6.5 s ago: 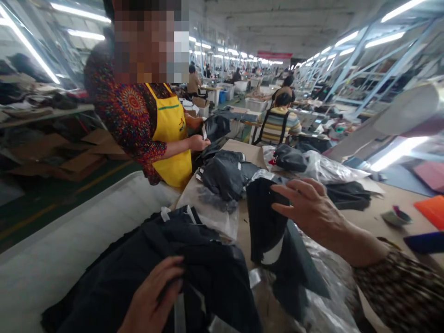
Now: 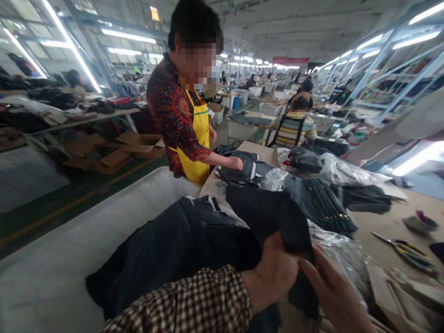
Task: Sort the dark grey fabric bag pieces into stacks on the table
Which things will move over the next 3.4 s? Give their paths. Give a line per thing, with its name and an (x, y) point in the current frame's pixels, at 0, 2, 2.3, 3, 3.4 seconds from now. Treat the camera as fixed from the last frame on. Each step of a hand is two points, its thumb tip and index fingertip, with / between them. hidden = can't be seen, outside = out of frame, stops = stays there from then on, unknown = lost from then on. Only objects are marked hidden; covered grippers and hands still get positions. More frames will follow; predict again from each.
dark grey fabric bag piece: (277, 220) hidden (163, 234) (163, 234) hidden
dark grey fabric bag piece: hidden (255, 167) (249, 168) (248, 180) (321, 266)
right hand: (300, 258)/(293, 240) (200, 213)/(182, 202) (248, 177)/(245, 176) (274, 175)/(272, 180) (317, 218)/(306, 216)

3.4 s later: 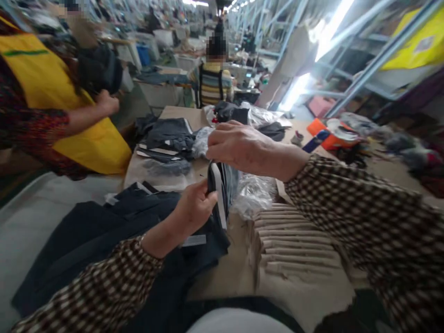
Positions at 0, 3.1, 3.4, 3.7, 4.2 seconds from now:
dark grey fabric bag piece: (221, 192) (110, 240) (100, 243) stops
left hand: (219, 193)/(220, 192) (167, 239)/(154, 225) (206, 247)/(206, 229) (311, 300)/(309, 279) (300, 291)/(303, 274)
right hand: (211, 153)/(209, 155) (307, 217)/(311, 191) (285, 248)/(279, 229) (285, 246)/(280, 228) (312, 269)/(306, 248)

